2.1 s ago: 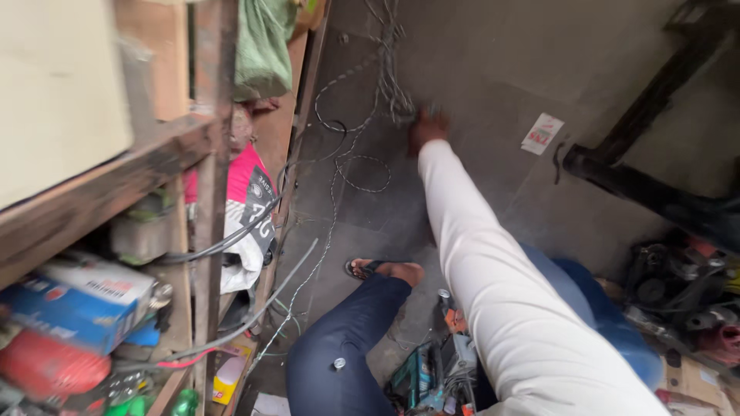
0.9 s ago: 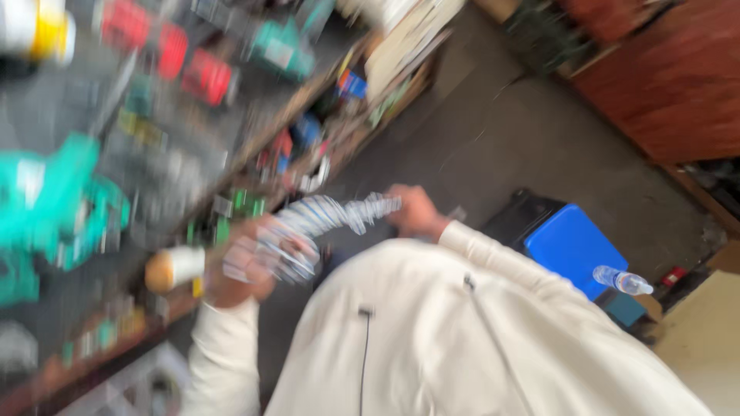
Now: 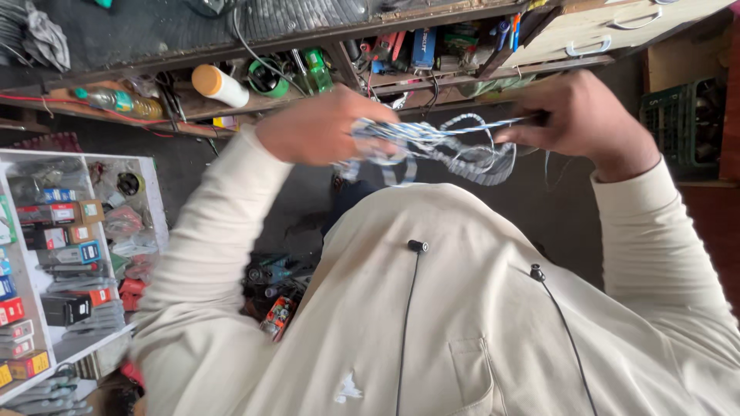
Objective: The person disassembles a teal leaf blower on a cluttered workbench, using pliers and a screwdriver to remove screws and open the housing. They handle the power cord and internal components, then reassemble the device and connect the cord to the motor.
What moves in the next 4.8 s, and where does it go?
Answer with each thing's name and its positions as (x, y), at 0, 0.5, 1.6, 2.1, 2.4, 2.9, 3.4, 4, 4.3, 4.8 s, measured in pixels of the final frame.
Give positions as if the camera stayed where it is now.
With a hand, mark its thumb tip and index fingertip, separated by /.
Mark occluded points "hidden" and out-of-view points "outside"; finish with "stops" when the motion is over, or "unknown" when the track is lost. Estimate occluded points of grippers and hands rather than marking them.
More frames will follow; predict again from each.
blue and white twisted cord with plug: (428, 144) (220, 54) (252, 40) (406, 95) (469, 34) (380, 3) outside outside outside outside
left hand: (390, 157)/(396, 120) (242, 47)/outside outside (322, 22)/outside outside (287, 59)/(299, 27) outside outside (250, 37)/(242, 44) (220, 215)/(228, 219)
right hand: (489, 134)/(518, 113) (494, 224)/(496, 219) (492, 201)/(495, 209) (505, 170)/(510, 188) (458, 133)/(446, 100) outside outside outside outside (361, 126)/(369, 117)

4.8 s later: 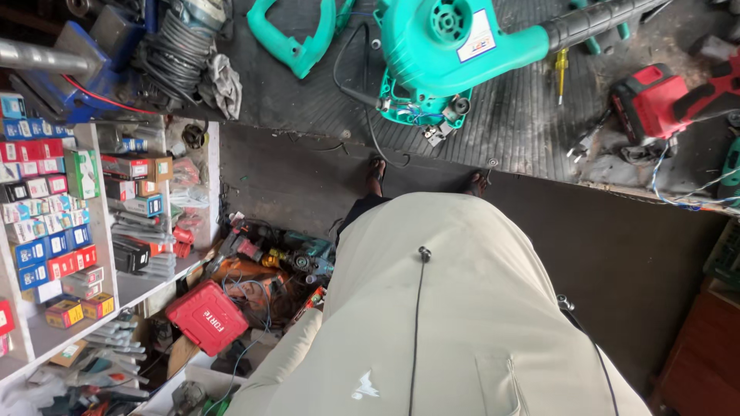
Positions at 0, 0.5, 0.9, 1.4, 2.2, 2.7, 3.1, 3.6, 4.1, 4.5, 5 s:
left hand: (357, 298)/(358, 297) (376, 300)/(376, 296) (390, 265)/(402, 263) (412, 282)/(407, 276) (343, 165)/(342, 155) (400, 131)/(389, 118) (415, 117)/(397, 112) (415, 122)/(404, 123) (416, 138)/(417, 146) (412, 137)/(421, 146) (407, 138)/(416, 136)
right hand: (525, 277)/(535, 271) (534, 292)/(541, 290) (573, 271)/(580, 271) (565, 251)/(572, 255) (389, 149)/(415, 118) (429, 124)/(436, 103) (432, 125)/(435, 105) (429, 126)/(436, 103) (430, 127)/(440, 103) (431, 127)/(436, 110) (440, 124)/(444, 109)

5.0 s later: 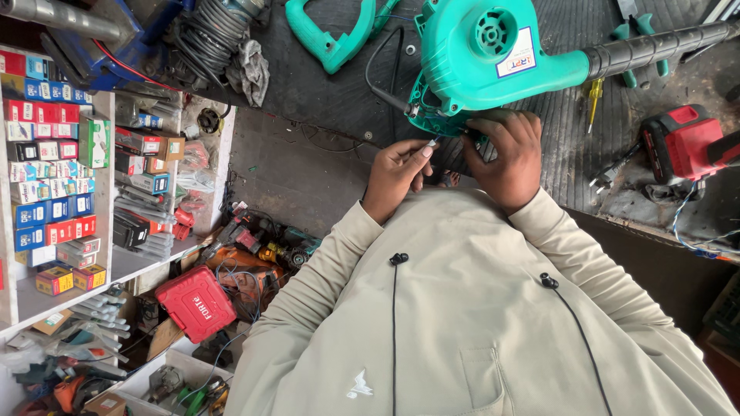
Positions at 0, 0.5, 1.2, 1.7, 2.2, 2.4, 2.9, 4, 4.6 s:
teal leaf blower: (490, 60) (485, 59) (484, 61) (479, 62) (480, 64) (479, 63) (475, 66) (480, 57) (481, 56)
left hand: (428, 149)/(436, 147) (427, 156)/(429, 138) (423, 123)/(422, 117) (427, 116)/(419, 109) (430, 112)/(416, 109) (436, 119)/(424, 119) (425, 128)/(420, 127) (427, 129)/(417, 117) (439, 122)/(430, 110)
right hand: (465, 138)/(471, 123) (471, 135)/(483, 120) (451, 164)/(463, 153) (456, 158)/(469, 134) (451, 158)/(459, 131) (451, 161)/(455, 140) (450, 166)/(449, 145) (441, 149)/(440, 123) (461, 145)/(453, 116)

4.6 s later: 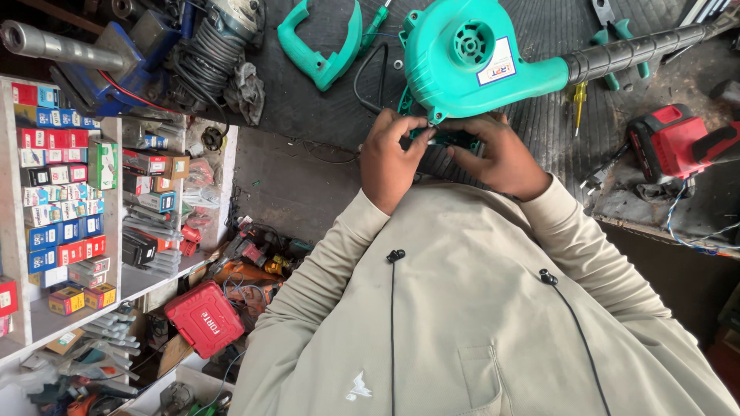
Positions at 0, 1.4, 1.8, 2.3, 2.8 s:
teal leaf blower: (471, 67) (464, 65) (453, 62) (443, 73) (431, 75)
teal-handled pliers: (614, 40) (614, 40) (614, 40) (595, 66) (705, 7)
left hand: (431, 132)/(422, 122) (428, 139)/(420, 131) (418, 138)/(409, 129) (380, 135)/(374, 124) (392, 123)/(378, 85)
right hand: (454, 154)/(444, 126) (433, 134)/(431, 125) (576, 94)/(596, 78) (615, 48)/(636, 46) outside

